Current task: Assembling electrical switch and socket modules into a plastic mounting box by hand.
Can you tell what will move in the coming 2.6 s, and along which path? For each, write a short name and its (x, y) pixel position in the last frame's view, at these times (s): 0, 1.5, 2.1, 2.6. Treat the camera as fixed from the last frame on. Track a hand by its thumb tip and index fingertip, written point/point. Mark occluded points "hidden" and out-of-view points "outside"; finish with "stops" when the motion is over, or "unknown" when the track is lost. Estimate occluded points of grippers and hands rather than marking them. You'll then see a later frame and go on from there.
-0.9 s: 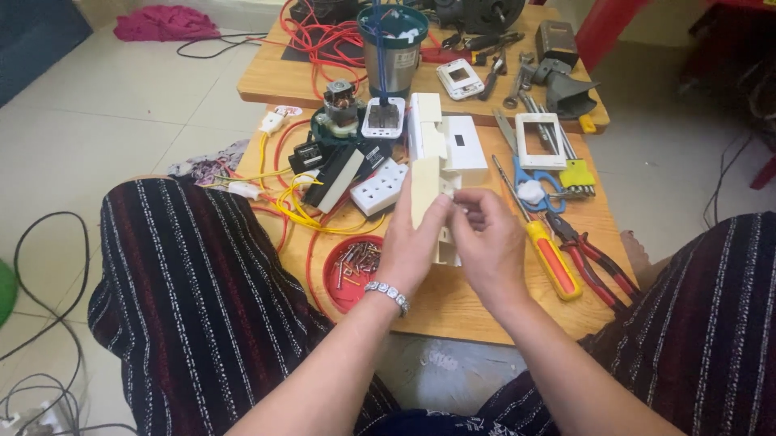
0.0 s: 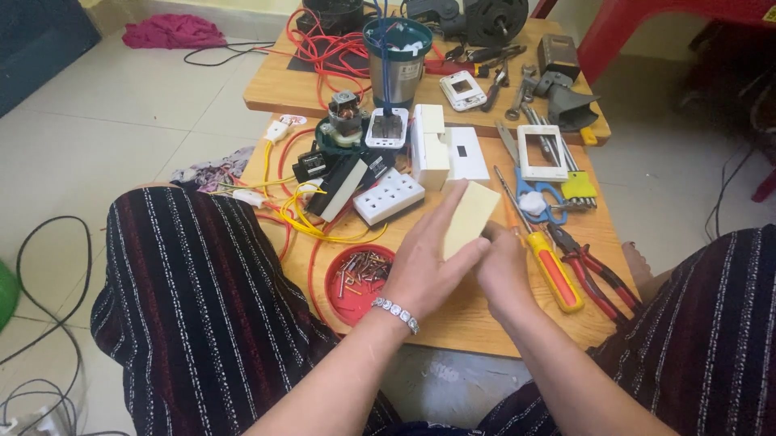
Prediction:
cream plastic mounting box: (468, 222) (459, 216) (454, 217) (436, 211)
left hand: (490, 235)/(463, 174) (482, 233)/(454, 172) (478, 229)/(448, 175) (459, 206)/(418, 167)
right hand: (465, 236)/(466, 229) (463, 232)/(446, 239) (459, 237)/(449, 228) (463, 227)/(464, 213)

